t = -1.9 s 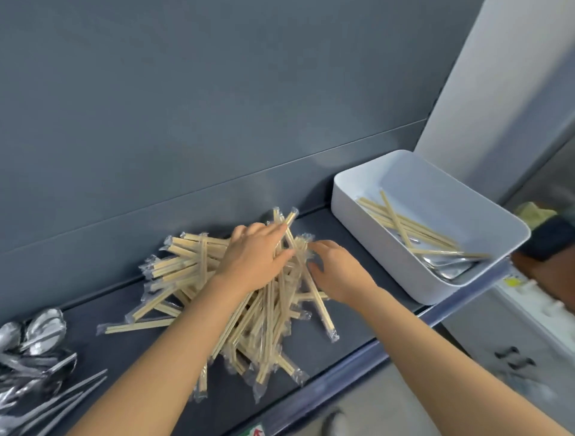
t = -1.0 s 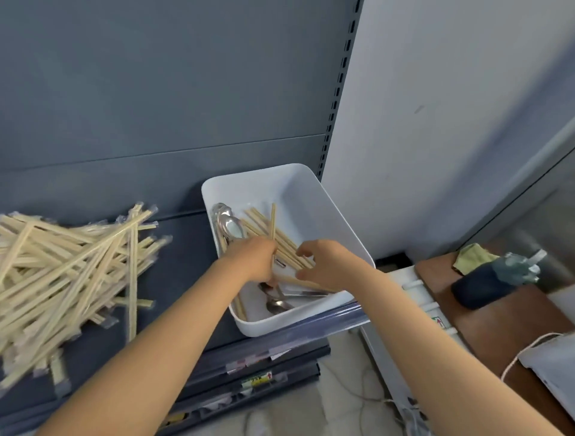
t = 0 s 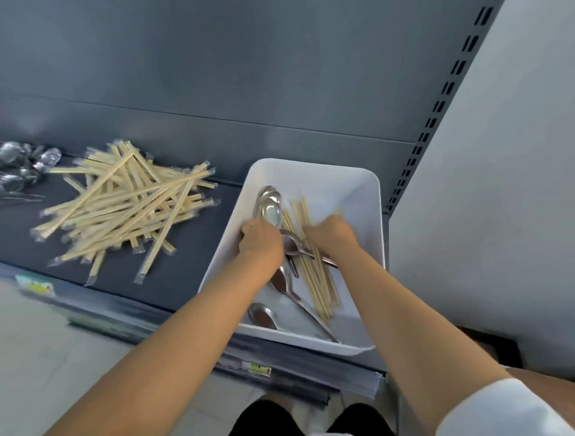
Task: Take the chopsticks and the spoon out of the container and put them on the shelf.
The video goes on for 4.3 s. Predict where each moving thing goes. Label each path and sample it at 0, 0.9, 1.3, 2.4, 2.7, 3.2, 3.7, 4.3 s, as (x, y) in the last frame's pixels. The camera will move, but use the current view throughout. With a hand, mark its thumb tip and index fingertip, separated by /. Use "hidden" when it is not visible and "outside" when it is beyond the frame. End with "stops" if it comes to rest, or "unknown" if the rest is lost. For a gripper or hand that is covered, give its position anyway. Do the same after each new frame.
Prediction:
bunch of wrapped chopsticks: (316, 236) (323, 171) (296, 209) (143, 169) (130, 171) (122, 182) stops
wrapped chopstick pair: (242, 244) (279, 213) (294, 218) (120, 160) (80, 195) (75, 206) (75, 206) hidden
left hand: (263, 242)/(259, 227) (284, 205)/(283, 211) (293, 181)/(307, 187) (121, 144)/(122, 155) (109, 141)/(97, 167) (118, 160)/(126, 142) (237, 220)/(255, 205) (283, 264)/(286, 255)
right hand: (308, 228)/(318, 233) (321, 169)/(318, 162) (292, 189)/(292, 203) (132, 176)/(134, 162) (134, 164)/(136, 157) (128, 175)/(146, 151) (268, 212)/(275, 202) (283, 254)/(278, 248)

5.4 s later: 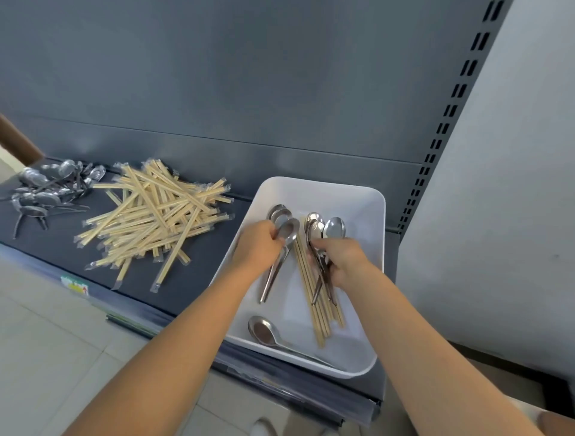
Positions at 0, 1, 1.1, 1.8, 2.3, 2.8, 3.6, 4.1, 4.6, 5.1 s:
bunch of metal spoons: (322, 252) (26, 239) outside (30, 180) (53, 181) (46, 188) (49, 188) (59, 190) (55, 182) (51, 186)
left hand: (280, 238)/(273, 245) (25, 217)/(30, 216) outside (18, 179)/(18, 180) (44, 170)/(43, 169) (43, 169)/(56, 162) (41, 155)/(55, 147) (56, 173)/(71, 165) (52, 151)/(62, 150) (52, 170)/(67, 157)
right hand: (307, 241)/(309, 244) (11, 243)/(11, 237) outside (25, 175)/(29, 177) (62, 168)/(62, 169) (50, 170)/(57, 168) (51, 182)/(70, 174) (56, 187)/(75, 180) (55, 180)/(76, 169) (39, 190)/(59, 180)

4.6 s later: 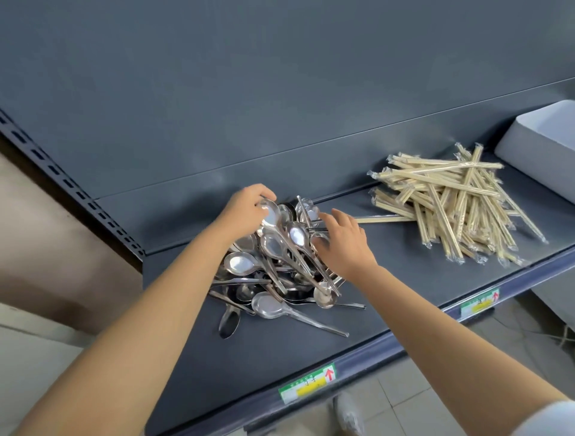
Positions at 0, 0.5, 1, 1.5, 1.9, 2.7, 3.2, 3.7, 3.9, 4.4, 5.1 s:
small bunch of metal spoons: (553, 156) (553, 156) (553, 156) (553, 156) (553, 156) (553, 156) (553, 156) (547, 163) (553, 160) outside outside
few wrapped chopsticks: hidden hidden hidden hidden hidden outside outside (573, 169) outside outside (568, 225)
left hand: (259, 208)/(276, 199) (290, 229)/(297, 203) (330, 243)/(322, 214) outside outside (567, 164)/(549, 164) outside/(549, 160) (550, 170)/(543, 171) (548, 176)/(564, 174) outside (574, 227)/outside
right hand: (315, 236)/(321, 210) (313, 258)/(319, 232) (352, 268)/(367, 227) outside outside (570, 161)/(560, 154) (574, 156)/outside (571, 160)/(570, 158) (569, 158)/outside outside (559, 218)/(553, 225)

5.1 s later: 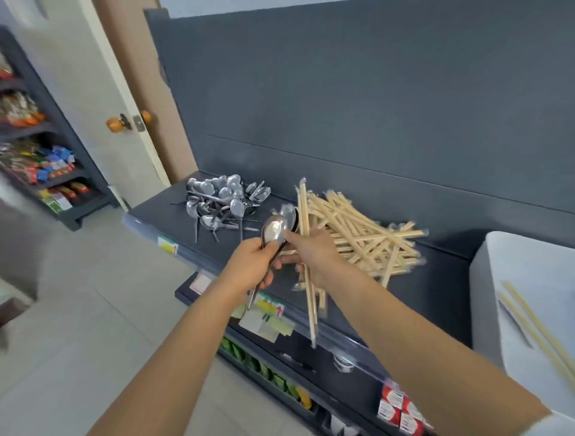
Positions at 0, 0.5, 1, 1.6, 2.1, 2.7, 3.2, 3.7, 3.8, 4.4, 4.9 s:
small bunch of metal spoons: (268, 247) (193, 212) (215, 184) (229, 184) hidden hidden hidden hidden hidden hidden hidden
few wrapped chopsticks: (307, 261) (236, 224) (242, 203) (241, 207) (239, 214) (342, 242) (356, 257) stops
metal spoon: (514, 319) (514, 319) (514, 319) (514, 319) (514, 319) (514, 319) (514, 319) (514, 319) (514, 319) (501, 327) (517, 338)
stacked metal spoons: outside outside outside outside outside outside outside outside outside (571, 424) (558, 353)
left hand: (278, 240)/(279, 260) (198, 211)/(197, 221) (217, 184)/(210, 189) (223, 179)/(231, 176) (224, 194)/(243, 189) (323, 217)/(330, 218) (418, 224)/(422, 217) (512, 299)/(514, 283) (509, 306)/(506, 286) (512, 343)/(496, 339) (520, 348)/(517, 346)
right hand: (282, 234)/(284, 241) (226, 211)/(224, 209) (234, 192)/(235, 192) (230, 194)/(237, 190) (222, 204)/(229, 198) (345, 261)/(352, 252) (433, 254)/(447, 239) (538, 340)/(555, 336) (547, 355)/(562, 344) (564, 425)/(567, 415) (574, 348)/(560, 351)

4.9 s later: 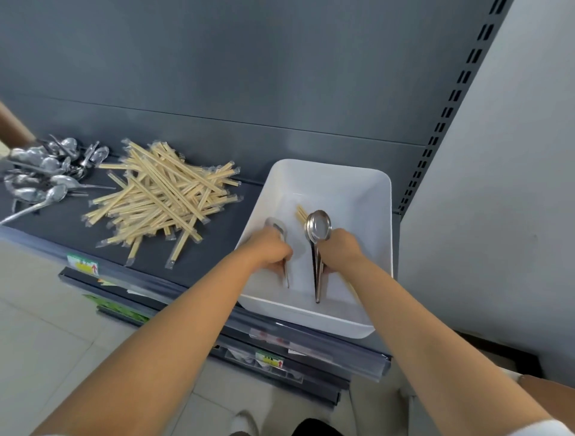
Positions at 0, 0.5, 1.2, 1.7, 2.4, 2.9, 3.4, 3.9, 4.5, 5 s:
metal spoon: (281, 247) (190, 169) outside (34, 143) (28, 142) hidden hidden hidden hidden hidden
stacked metal spoons: (317, 252) (210, 183) (39, 173) (47, 160) (45, 169) (43, 168) hidden hidden hidden hidden
two wrapped chopstick pairs: (328, 254) (328, 254) (328, 254) (328, 254) (328, 254) (328, 254) (328, 254) (328, 254) (336, 260) (314, 258)
left hand: (286, 254)/(285, 253) (202, 172)/(212, 163) outside (36, 149)/(45, 142) (24, 148)/(36, 138) (27, 150)/(40, 141) (46, 183)/(77, 153) (219, 227)/(238, 196) (306, 229)/(316, 228) (316, 228)/(309, 223)
right hand: (325, 246)/(321, 250) (208, 172)/(200, 176) (45, 168)/(37, 172) (55, 155)/(41, 155) (43, 163)/(52, 158) (35, 169)/(50, 161) (57, 205)/(80, 189) (227, 260)/(255, 233) (329, 249)/(337, 238) (303, 244)/(310, 247)

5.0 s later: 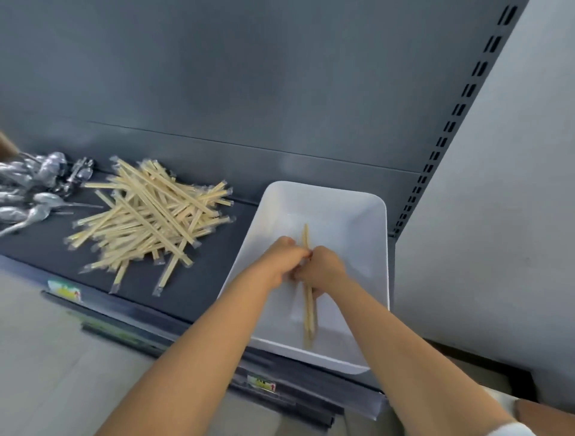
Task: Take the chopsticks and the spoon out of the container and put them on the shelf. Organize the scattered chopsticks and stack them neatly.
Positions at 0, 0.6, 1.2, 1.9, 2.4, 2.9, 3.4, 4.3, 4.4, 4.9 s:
two wrapped chopstick pairs: (308, 283) (226, 189) (177, 205) (196, 194) (203, 193) (203, 193) (203, 193) hidden hidden hidden
thick bundle of wrapped chopsticks: hidden hidden hidden hidden hidden hidden (145, 190) (148, 172) (139, 166) (91, 127)
left hand: (310, 254)/(303, 248) (181, 204)/(195, 201) (108, 195)/(119, 191) (140, 184)/(154, 170) (97, 190)/(110, 164) (55, 238)/(95, 171) (130, 214)/(155, 156) (98, 158)/(124, 141) (81, 120)/(111, 121) (58, 63)/(62, 73)
right hand: (296, 270)/(304, 273) (196, 188)/(211, 187) (136, 207)/(150, 200) (149, 187)/(171, 170) (112, 195)/(140, 177) (56, 234)/(109, 185) (141, 231)/(161, 174) (163, 184)/(170, 176) (154, 178)/(160, 170) (109, 157)/(117, 169)

